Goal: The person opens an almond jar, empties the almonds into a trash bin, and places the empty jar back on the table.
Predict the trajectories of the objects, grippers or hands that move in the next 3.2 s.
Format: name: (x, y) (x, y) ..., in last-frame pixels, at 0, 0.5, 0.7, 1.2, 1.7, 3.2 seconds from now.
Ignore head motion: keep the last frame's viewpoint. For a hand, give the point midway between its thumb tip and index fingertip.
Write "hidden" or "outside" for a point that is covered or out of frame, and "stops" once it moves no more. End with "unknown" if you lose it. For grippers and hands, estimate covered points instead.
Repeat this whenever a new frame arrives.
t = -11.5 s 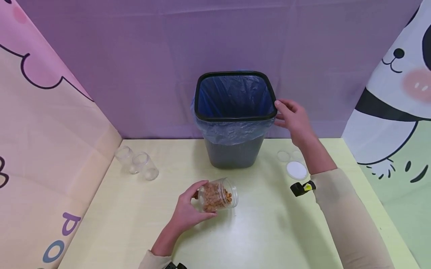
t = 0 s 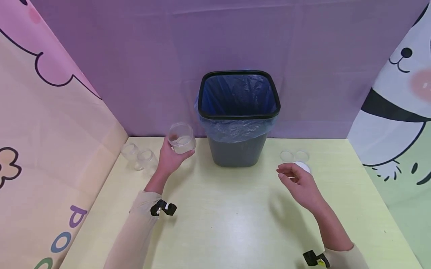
clear plastic almond jar: (182, 138) (183, 143) (183, 145) (183, 148) (183, 150) (186, 155)
left hand: (180, 142) (181, 147) (181, 149) (181, 152) (180, 155) (182, 159)
right hand: (272, 170) (275, 178) (279, 182) (279, 186) (276, 187) (258, 200)

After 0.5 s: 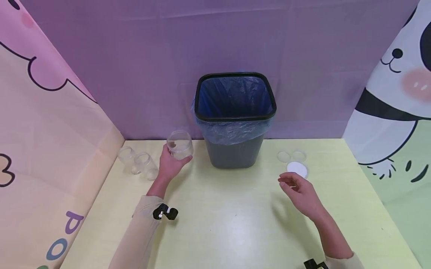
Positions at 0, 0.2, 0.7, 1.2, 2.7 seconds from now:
clear plastic almond jar: (180, 145) (180, 147) (180, 150) (180, 153) (183, 157)
left hand: (178, 150) (178, 151) (178, 155) (177, 157) (179, 162)
right hand: (272, 179) (276, 182) (276, 186) (274, 188) (257, 201)

